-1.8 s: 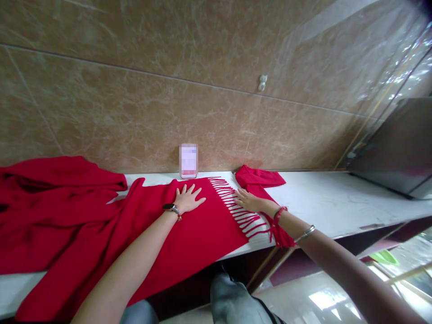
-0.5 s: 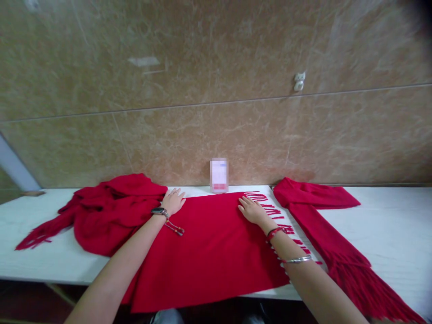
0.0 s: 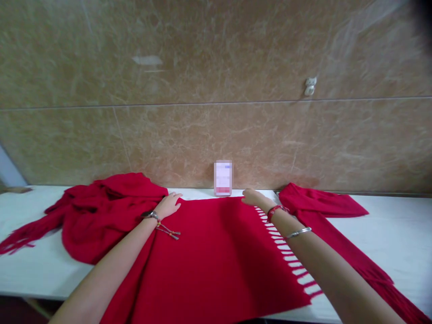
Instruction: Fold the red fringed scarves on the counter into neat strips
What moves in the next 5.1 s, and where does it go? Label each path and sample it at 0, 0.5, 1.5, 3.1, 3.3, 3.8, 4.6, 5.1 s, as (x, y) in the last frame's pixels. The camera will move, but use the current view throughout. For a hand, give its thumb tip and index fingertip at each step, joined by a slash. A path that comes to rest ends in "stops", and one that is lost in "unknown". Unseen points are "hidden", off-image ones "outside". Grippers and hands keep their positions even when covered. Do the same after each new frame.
red fringed scarf: (196, 257) (192, 262) (186, 264) (192, 257) stops
left hand: (179, 202)/(182, 195) (178, 198)/(177, 199) (124, 222)/(134, 214) (200, 208)/(195, 200) (202, 218)/(198, 203) (197, 210)/(193, 200) (198, 210)/(196, 201) unknown
right hand: (243, 200)/(243, 199) (243, 199)/(239, 197) (226, 215)/(223, 207) (232, 215)/(231, 205) (233, 215)/(232, 205) (233, 215)/(232, 205) (206, 214)/(206, 203) (252, 206)/(248, 203)

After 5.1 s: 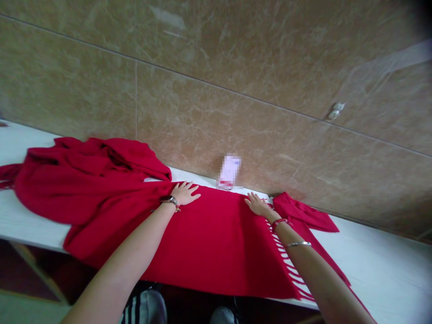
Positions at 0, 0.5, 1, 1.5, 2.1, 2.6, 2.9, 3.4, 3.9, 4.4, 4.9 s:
red fringed scarf: (186, 236) (186, 236) (186, 236) (186, 236) (186, 236) (186, 236) (192, 235) (188, 231) (197, 229) (193, 241) (197, 245)
right hand: (250, 203)/(246, 199) (225, 213)/(223, 203) (231, 204)/(232, 194) (224, 216)/(222, 205) (244, 206)/(242, 198) (242, 202)/(242, 197) (249, 198)/(245, 192) (253, 196)/(251, 194) (285, 215)/(281, 213) (291, 267)/(280, 264) (252, 250)/(244, 230)

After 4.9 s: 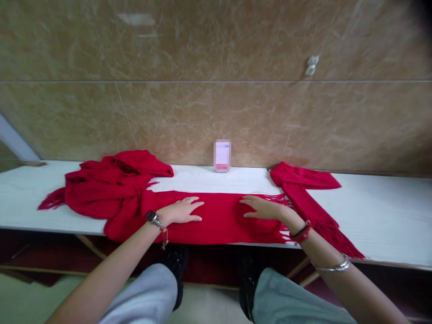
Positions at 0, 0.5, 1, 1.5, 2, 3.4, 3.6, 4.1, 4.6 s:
red fringed scarf: (201, 221) (198, 213) (203, 209) (205, 206) (207, 207) (199, 202) (201, 195) (195, 192) (197, 192)
left hand: (201, 220)/(204, 204) (205, 208)/(204, 195) (198, 213)/(208, 209) (196, 207)/(204, 209) (195, 215)/(200, 218) (226, 213)/(224, 196) (214, 204)/(213, 189) (217, 208)/(226, 205) (222, 200)/(225, 203)
right hand: (244, 216)/(237, 203) (244, 201)/(239, 192) (247, 212)/(239, 209) (252, 208)/(243, 209) (258, 209)/(253, 212) (240, 205)/(238, 192) (231, 197)/(233, 186) (255, 204)/(247, 203) (259, 191)/(255, 194)

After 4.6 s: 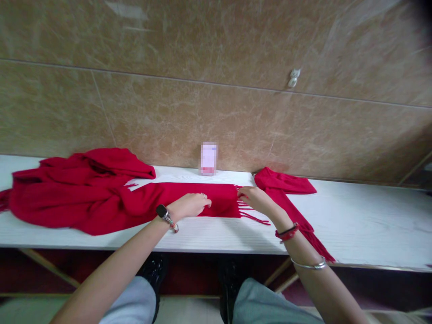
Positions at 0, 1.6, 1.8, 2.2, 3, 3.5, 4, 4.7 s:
left hand: (205, 206)/(207, 209) (210, 199)/(216, 199) unknown
right hand: (242, 196)/(238, 199) (241, 193)/(238, 193) (237, 205)/(233, 208) (238, 217)/(232, 208) (246, 200)/(239, 200) (242, 205)/(237, 206) (243, 210)/(236, 211) (239, 215)/(234, 216)

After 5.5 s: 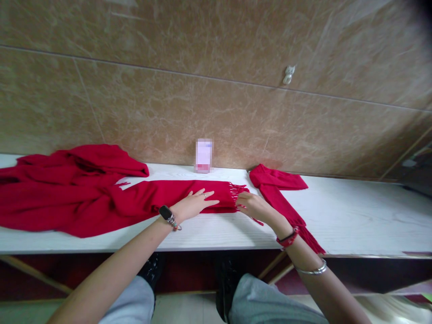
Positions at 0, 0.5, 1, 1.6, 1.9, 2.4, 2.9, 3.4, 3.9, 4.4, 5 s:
red fringed scarf: (173, 193) (172, 195) (167, 196) stops
left hand: (197, 204)/(219, 204) (207, 213)/(220, 211) (211, 207)/(216, 197) (214, 207)/(206, 192) (213, 208)/(202, 189) (213, 209)/(202, 190) (213, 207)/(202, 189) (210, 199)/(200, 186) (175, 200)/(172, 190) (159, 216)/(168, 199) (157, 217)/(165, 198)
right hand: (237, 206)/(236, 209) (237, 207)/(236, 211) (231, 202)/(229, 199) (234, 192)/(231, 185) (209, 191)/(208, 183) (219, 186)/(219, 177) (221, 187)/(222, 181) (212, 190)/(210, 184) (216, 191)/(213, 186) (214, 192)/(212, 183) (208, 205)/(202, 195)

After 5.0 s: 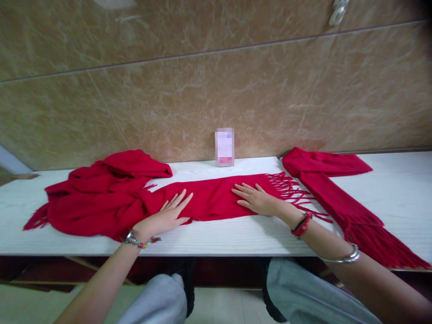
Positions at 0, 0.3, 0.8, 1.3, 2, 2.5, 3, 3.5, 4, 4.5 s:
left hand: (186, 217)/(191, 197) (176, 216)/(188, 204) (182, 221)/(196, 218) (182, 218)/(194, 212) (185, 226)/(193, 224) (205, 212)/(214, 206) (224, 222)/(222, 203) (225, 201)/(223, 191) (216, 193)/(204, 182) (227, 202)/(218, 186)
right hand: (238, 202)/(230, 190) (240, 202)/(232, 191) (243, 216)/(231, 208) (245, 210)/(237, 208) (249, 216)/(247, 216) (247, 218)/(245, 220) (244, 214)/(233, 204) (236, 205)/(227, 193) (230, 204)/(230, 187) (232, 197)/(231, 183)

